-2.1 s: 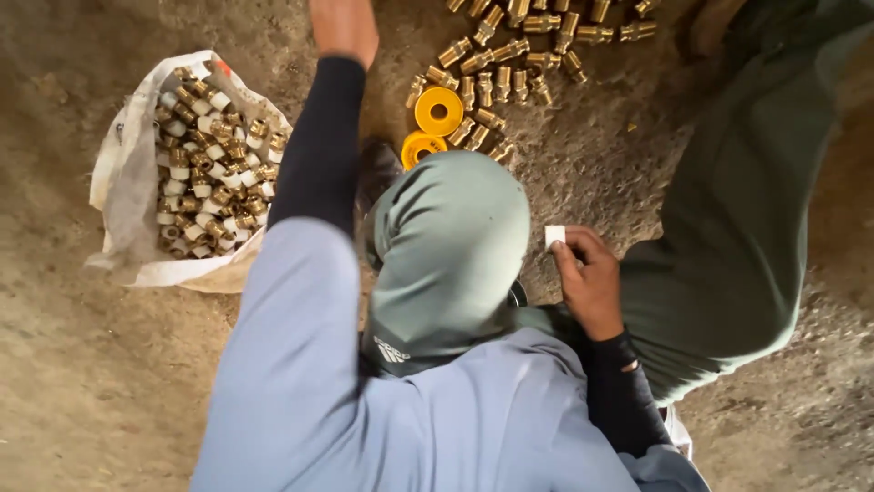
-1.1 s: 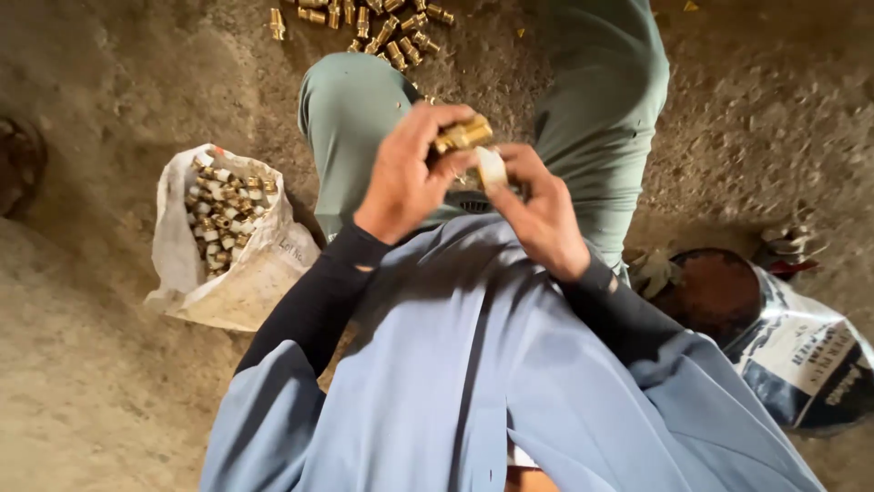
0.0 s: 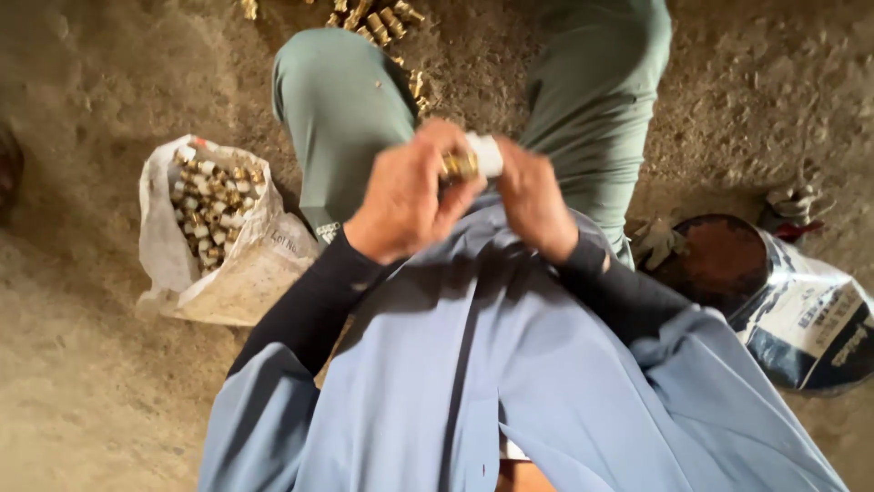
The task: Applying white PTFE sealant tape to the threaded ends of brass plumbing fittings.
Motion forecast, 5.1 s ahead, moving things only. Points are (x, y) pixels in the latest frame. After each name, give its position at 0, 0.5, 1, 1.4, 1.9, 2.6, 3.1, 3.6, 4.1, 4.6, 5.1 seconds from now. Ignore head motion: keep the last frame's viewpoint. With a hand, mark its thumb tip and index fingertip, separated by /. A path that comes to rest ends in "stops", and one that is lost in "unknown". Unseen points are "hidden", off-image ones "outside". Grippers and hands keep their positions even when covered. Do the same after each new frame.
small white PTFE tape roll with yellow core: (489, 153) (472, 177) (467, 175) (477, 170) (468, 102) (461, 99) (428, 102) (432, 77) (450, 77) (462, 127) (469, 143)
threaded brass fitting: (463, 163) (447, 143) (441, 134) (439, 126) (460, 147) hidden hidden hidden hidden hidden hidden
threaded brass fitting: (338, 58) (338, 58) (338, 58) (338, 58) (338, 58) (338, 58) (343, 57) (253, 53) (418, 104) (422, 76) (428, 98)
left hand: (481, 176)/(462, 140) (452, 135)/(434, 121) (449, 129)/(432, 115) (448, 125)/(429, 114) (465, 160)/(457, 114) (235, 223)/(230, 221) (352, 71)/(334, 57) (256, 62)/(244, 40) (409, 108)/(411, 59) (433, 99)/(432, 61) (436, 126)/(424, 88)
right hand: (501, 148)/(481, 153) (481, 182)/(469, 183) (482, 178)/(465, 175) (477, 173)/(467, 176) (475, 128)/(472, 114) (462, 104)/(467, 98) (429, 105)/(435, 103) (435, 80)/(438, 83) (451, 105)/(450, 87) (463, 130)/(460, 128) (460, 148)/(452, 147)

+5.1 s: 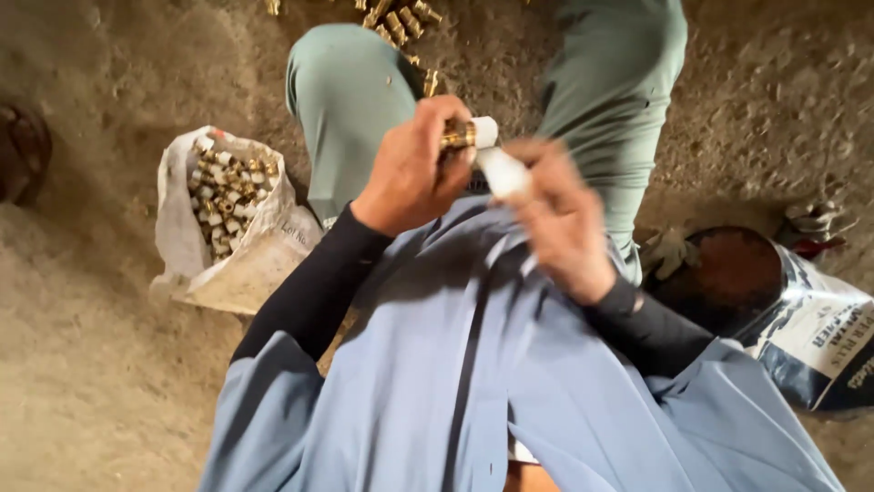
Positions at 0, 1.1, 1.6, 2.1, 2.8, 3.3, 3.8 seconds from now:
small white PTFE tape roll with yellow core: (508, 178) (499, 135) (488, 100) (479, 86) (460, 100) (468, 54) (497, 101)
threaded brass fitting: (468, 134) (433, 125) (446, 128) (244, 61) hidden hidden hidden
threaded brass fitting: hidden hidden hidden hidden hidden (256, 69) (482, 135)
left hand: (473, 159)/(463, 122) (463, 151)/(452, 120) (471, 159)/(477, 110) (277, 103)/(246, 86) (371, 103)/(351, 98) (236, 68)/(265, 81) (491, 160)/(494, 101)
right hand: (499, 184)/(489, 181) (503, 144)/(486, 146) (494, 124)/(485, 111) (485, 85)/(488, 71) (458, 106)/(466, 102) (479, 66)/(463, 76) (501, 136)/(495, 118)

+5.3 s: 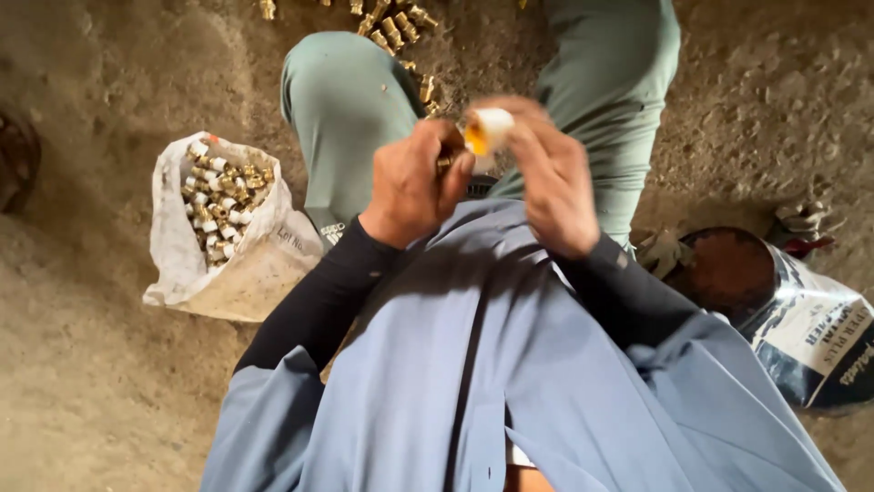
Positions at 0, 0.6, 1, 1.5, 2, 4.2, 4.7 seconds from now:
small white PTFE tape roll with yellow core: (486, 130) (471, 127) (481, 89) (480, 73) (457, 45) hidden (610, 49)
threaded brass fitting: (451, 160) (472, 158) (488, 162) hidden hidden hidden hidden
left hand: (464, 143)/(448, 129) (474, 146)/(459, 135) (474, 175)/(488, 147) (222, 204)/(204, 205) (462, 68)/(458, 73) outside outside
right hand: (509, 146)/(484, 144) (500, 133)/(486, 155) (490, 105)/(495, 100) (483, 77)/(493, 75) (473, 33)/(476, 43) (507, 131)/(509, 136) (618, 57)/(615, 53)

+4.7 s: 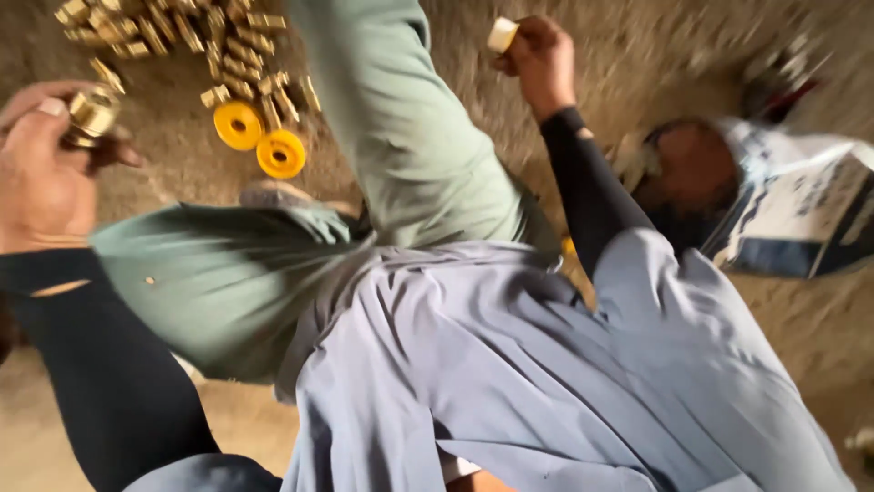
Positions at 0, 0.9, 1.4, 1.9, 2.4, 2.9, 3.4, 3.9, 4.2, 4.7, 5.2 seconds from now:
small white PTFE tape roll with yellow core: (503, 36) (192, 234) (178, 223) (211, 246) (215, 247) (223, 211) (264, 176) (259, 226) (255, 268) (291, 287) (182, 199)
threaded brass fitting: (90, 116) hidden hidden hidden hidden (266, 254) (160, 243) (185, 286) (136, 232) (154, 286) (155, 309)
left hand: (66, 123)/(94, 115) (186, 285)/(157, 294) (192, 253)/(143, 225) (164, 234)/(205, 223) (212, 274)/(194, 234) (233, 212)/(257, 213) (123, 248)/(172, 219) (190, 294)/(159, 243) (187, 250)/(121, 222) (184, 291)/(140, 286) (156, 301)/(120, 305)
right hand: (514, 41)/(509, 38) (228, 198)/(244, 215) (210, 219)/(215, 222) (232, 256)/(200, 269) (236, 256)/(231, 233) (238, 237)/(231, 216) (276, 188)/(259, 176) (238, 238)/(213, 238) (269, 277)/(248, 251) (294, 278)/(278, 272) (234, 239)/(209, 209)

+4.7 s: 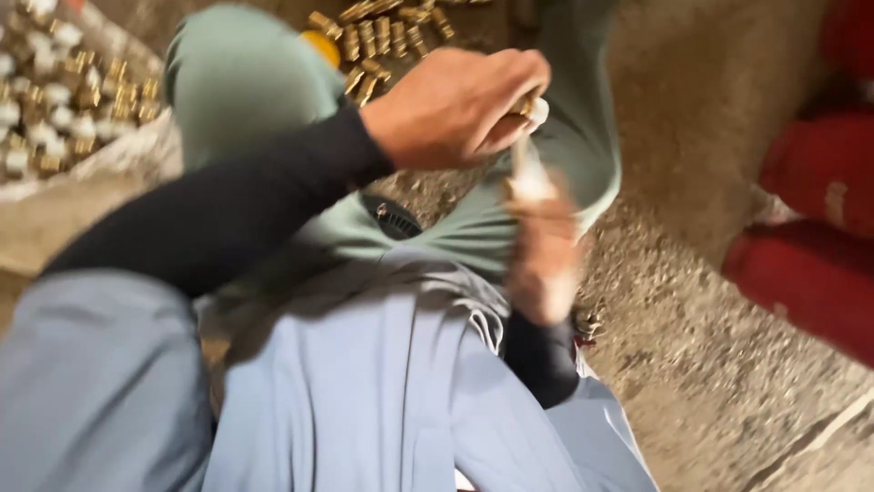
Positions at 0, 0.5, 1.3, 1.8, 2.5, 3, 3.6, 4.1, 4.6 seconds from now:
small white PTFE tape roll with yellow core: (527, 193) (544, 93) (539, 109) (575, 98) (539, 93) (547, 50) (449, 105) (441, 97) (448, 94)
threaded brass fitting: (530, 109) (521, 119) (529, 133) (549, 125) (506, 89) (531, 111) hidden hidden hidden
left hand: (535, 132)/(530, 101) (531, 118)/(514, 93) (545, 121)/(518, 97) (535, 145)/(571, 95) (517, 49)/(498, 85) (537, 124)/(527, 91) (117, 130)/(87, 120) (239, 121)/(225, 130) (309, 176)/(297, 172)
right hand: (555, 193)/(532, 177) (539, 137)/(538, 108) (533, 138)/(539, 118) (560, 115)/(556, 105) (526, 123)/(535, 84) (561, 70)/(542, 70) (472, 107)/(476, 116) (440, 125)/(448, 129) (405, 130)/(404, 129)

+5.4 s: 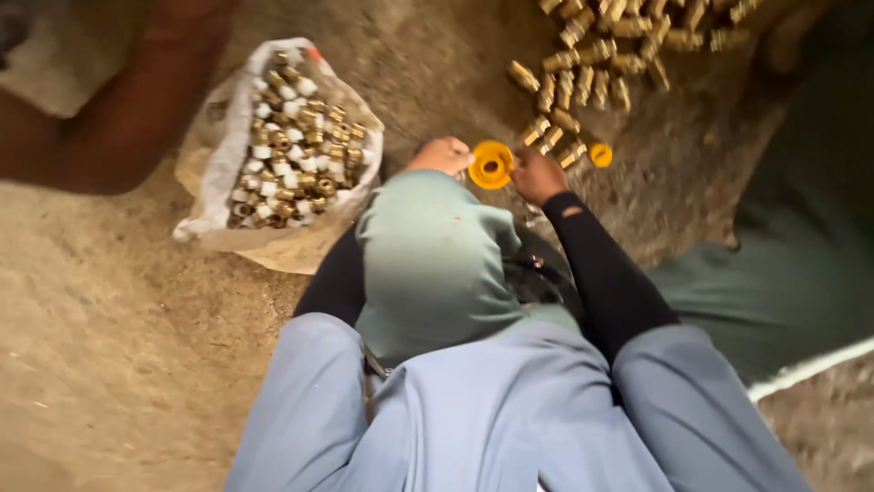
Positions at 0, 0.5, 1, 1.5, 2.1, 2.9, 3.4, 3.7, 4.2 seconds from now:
round yellow tape case: (490, 164) (501, 121) (501, 121) (509, 125) (708, 195) (817, 256) (762, 206) (683, 78) (637, 131)
left hand: (471, 157)/(469, 163) (346, 42)/(352, 23) (424, 156)/(333, 58) (532, 242)/(510, 178) (673, 257)/(759, 172) (699, 267)/(830, 193) (718, 213)/(729, 164) (692, 148)/(657, 106) (703, 247)/(680, 230)
right hand: (514, 168)/(516, 152) (527, 125)/(533, 106) (515, 140)/(523, 122) (510, 144)/(513, 131) (760, 241)/(700, 151) (834, 385)/(803, 266) (800, 246)/(842, 147) (691, 86)/(709, 60) (647, 112)/(659, 104)

